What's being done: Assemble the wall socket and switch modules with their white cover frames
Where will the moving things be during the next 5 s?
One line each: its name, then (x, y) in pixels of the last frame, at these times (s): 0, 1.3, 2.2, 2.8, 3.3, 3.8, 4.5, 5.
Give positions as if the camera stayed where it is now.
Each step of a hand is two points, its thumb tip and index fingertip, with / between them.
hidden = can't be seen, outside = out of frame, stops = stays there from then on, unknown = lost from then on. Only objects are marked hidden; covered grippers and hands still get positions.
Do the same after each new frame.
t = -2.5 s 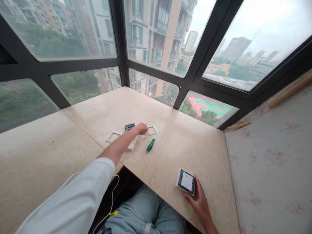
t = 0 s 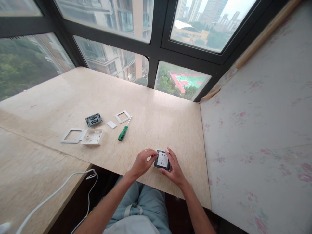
left hand: (156, 155)/(159, 156) (156, 157)/(160, 158) (156, 160)/(160, 158) (155, 161)/(159, 158) (156, 163)/(157, 151) (159, 171)/(159, 151) stops
right hand: (160, 169)/(165, 151) (160, 168)/(164, 153) (160, 168)/(164, 152) (160, 168)/(164, 152) (160, 168)/(164, 152) (160, 168)/(164, 152) (171, 156)/(173, 146) (140, 136)/(139, 130)

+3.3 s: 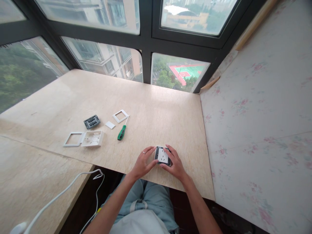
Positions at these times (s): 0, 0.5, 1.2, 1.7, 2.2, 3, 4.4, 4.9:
white and dark socket module in its box: (163, 156) (162, 156) (162, 156) (157, 159) (156, 160) (162, 156) (164, 156) (165, 156)
green-handled screwdriver: (123, 130) (123, 130) (123, 130) (123, 130) (122, 135) (168, 131) (185, 156) (185, 155)
left hand: (156, 160)/(156, 147) (160, 167)/(158, 147) (160, 167)/(158, 148) (160, 167)/(158, 150) (160, 165)/(158, 155) (159, 166)/(158, 148) (168, 166)/(169, 149) (168, 166)/(169, 149)
right hand: (161, 164)/(163, 148) (161, 164)/(163, 148) (171, 151)/(173, 142) (137, 134)/(135, 128) (122, 135)/(118, 137) (168, 130)/(173, 123) (185, 159)/(190, 151) (186, 160)/(190, 151)

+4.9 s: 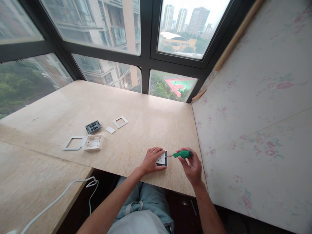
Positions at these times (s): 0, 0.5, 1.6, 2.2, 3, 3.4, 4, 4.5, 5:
green-handled screwdriver: (179, 155) (181, 155) (175, 154) (173, 156) (172, 156) (172, 153) (174, 154) stops
right hand: (180, 158)/(184, 150) (181, 158)/(185, 151) (170, 154)/(173, 144) (174, 154)/(173, 149) (169, 151)/(170, 147) (173, 152)/(173, 142) (176, 152)/(176, 140) stops

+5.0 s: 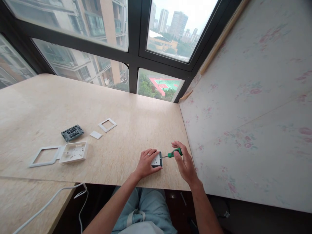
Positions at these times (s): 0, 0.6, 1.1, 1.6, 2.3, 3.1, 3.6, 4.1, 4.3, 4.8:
right hand: (176, 153)/(174, 143) (171, 156)/(171, 148) (179, 152)/(174, 144) (173, 153)/(171, 143) (175, 153)/(171, 143) (173, 153)/(171, 142) (174, 154)/(172, 141) (175, 152)/(171, 140) (173, 153)/(170, 143) (173, 156)/(170, 141)

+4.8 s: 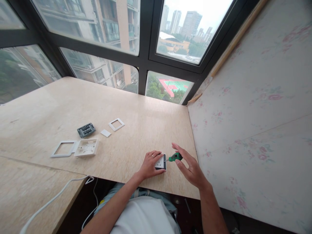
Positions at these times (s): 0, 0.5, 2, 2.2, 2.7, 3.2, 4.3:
green-handled screwdriver: (174, 158) (174, 157) (174, 157) (175, 158) (178, 159) (179, 156) (162, 157)
left hand: (165, 172)/(164, 155) (165, 171)/(164, 155) (165, 172)/(164, 155) (165, 172)/(164, 155) (164, 175)/(159, 149) (157, 173)/(154, 150) (157, 172)/(155, 153)
right hand: (177, 160)/(174, 145) (175, 159)/(174, 145) (172, 152)/(179, 156) (175, 150)/(182, 156) (176, 159)/(180, 146) (179, 159)/(189, 146) (163, 159)/(164, 151)

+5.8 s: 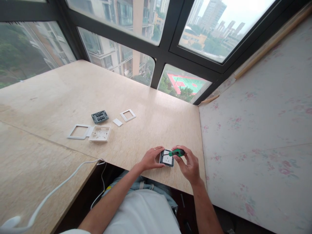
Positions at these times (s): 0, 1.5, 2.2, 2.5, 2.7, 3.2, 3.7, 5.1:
green-handled screwdriver: (175, 153) (171, 155) (172, 151) (169, 147) (171, 146) (175, 145) (174, 147) (176, 152)
left hand: (164, 167)/(166, 149) (169, 163)/(167, 145) (172, 156)/(174, 147) (169, 152)/(175, 146) (175, 151)/(174, 145) (180, 148)/(180, 146) (178, 143)/(171, 141) (181, 144)/(177, 145)
right hand: (176, 156)/(176, 149) (164, 155)/(175, 152) (171, 161)/(175, 148) (165, 166)/(170, 149) (162, 165)/(168, 148) (162, 164)/(166, 149) stops

